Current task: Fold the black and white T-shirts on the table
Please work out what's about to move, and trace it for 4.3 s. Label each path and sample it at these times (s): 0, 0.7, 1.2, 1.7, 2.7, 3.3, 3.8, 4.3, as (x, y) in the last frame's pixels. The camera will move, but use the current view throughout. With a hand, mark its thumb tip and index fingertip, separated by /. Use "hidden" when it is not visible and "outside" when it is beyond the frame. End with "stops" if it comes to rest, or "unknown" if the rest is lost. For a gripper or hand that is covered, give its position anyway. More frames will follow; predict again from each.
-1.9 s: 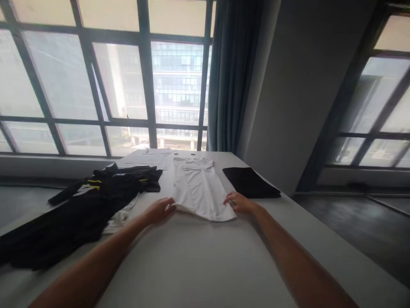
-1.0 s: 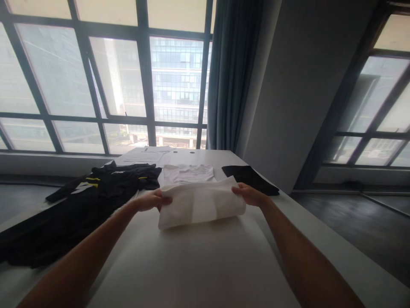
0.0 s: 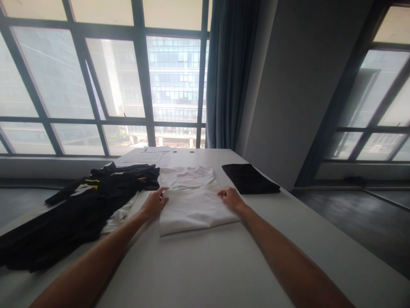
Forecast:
white T-shirt: (193, 200) (192, 199) (191, 197) (191, 195) (195, 191) (197, 195) (196, 201) (195, 201)
left hand: (168, 196)/(169, 188) (195, 220)/(195, 205) (181, 210)/(181, 199) (176, 214)/(174, 214) (164, 176)/(163, 178) (173, 174)/(171, 175) (190, 199)/(192, 194) (177, 193)/(171, 187)
right hand: (221, 193)/(216, 193) (201, 206)/(200, 196) (204, 204)/(204, 194) (208, 201)/(207, 195) (229, 169)/(226, 171) (220, 174)/(222, 175) (201, 193)/(206, 186) (214, 190)/(219, 186)

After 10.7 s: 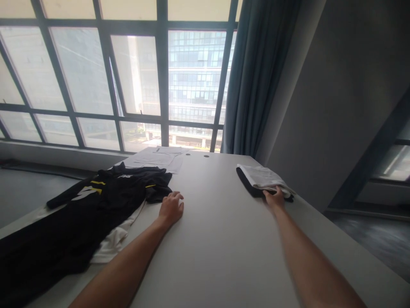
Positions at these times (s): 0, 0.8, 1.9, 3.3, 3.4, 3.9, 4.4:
black T-shirt with white and yellow print: (119, 184) (130, 188) (203, 220) (221, 215) (219, 217) (206, 243) (206, 239)
left hand: (181, 201)/(182, 198) (166, 188)/(164, 183) (220, 191)/(220, 191) (202, 207)/(206, 195) (195, 211)/(203, 197) (192, 196)/(177, 204) (181, 190)/(182, 187)
right hand: (265, 191)/(276, 187) (224, 210)/(222, 205) (225, 201)/(223, 194) (244, 199)/(243, 192) (248, 197)/(247, 190) (261, 197)/(256, 191) (258, 205)/(255, 194)

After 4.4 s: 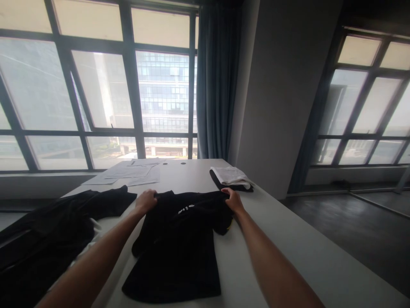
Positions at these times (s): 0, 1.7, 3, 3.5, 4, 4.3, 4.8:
black T-shirt with white and yellow print: (181, 238) (179, 225) (176, 227) (175, 226) (175, 231) (176, 235) (177, 240)
left hand: (156, 198)/(157, 195) (127, 163)/(131, 160) (140, 209)/(150, 203) (153, 228)/(159, 227) (135, 256)/(157, 243) (129, 258)/(141, 257) (126, 285)/(135, 281)
right hand: (224, 198)/(221, 189) (218, 160)/(217, 155) (195, 201)/(197, 197) (201, 222)/(199, 213) (217, 242)/(199, 239) (231, 246)/(222, 247) (243, 263)/(236, 261)

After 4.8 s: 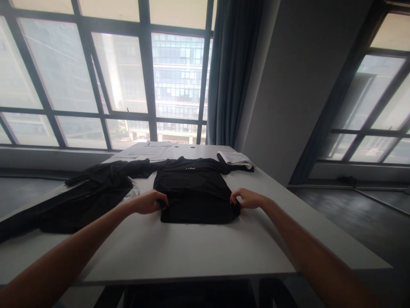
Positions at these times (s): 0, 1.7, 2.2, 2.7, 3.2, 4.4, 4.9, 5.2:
black T-shirt with white and yellow print: (194, 190) (190, 199) (191, 194) stops
right hand: (239, 208)/(234, 207) (223, 166)/(228, 166) (231, 159)/(234, 159) (201, 165)/(205, 164) (204, 163)/(209, 162) (207, 165)/(211, 164) (208, 165)/(210, 166) (208, 166)/(210, 167)

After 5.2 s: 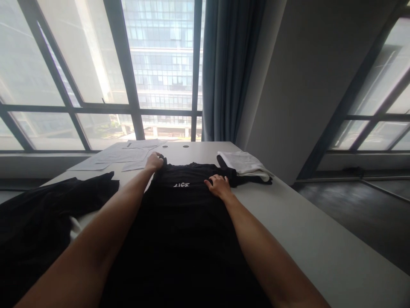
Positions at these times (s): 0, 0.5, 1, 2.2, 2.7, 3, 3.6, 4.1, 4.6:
black T-shirt with white and yellow print: (182, 222) (184, 224) (184, 222) (188, 221) (189, 218) (189, 217) (190, 218) (191, 231) (186, 239)
left hand: (163, 160)/(160, 155) (173, 174)/(174, 172) (179, 175)/(177, 175) (171, 173)/(170, 168) (176, 176)/(174, 171) (171, 172)/(170, 168) (153, 229)/(151, 209) (132, 266)/(136, 250) (132, 270)/(142, 254)
right hand: (205, 180)/(208, 180) (205, 181)/(208, 180) (206, 182)/(209, 179) (190, 206)/(195, 184) (191, 195)/(196, 180) (195, 194)/(198, 187) (169, 239)/(166, 227) (150, 282)/(150, 276) (138, 263)/(143, 253)

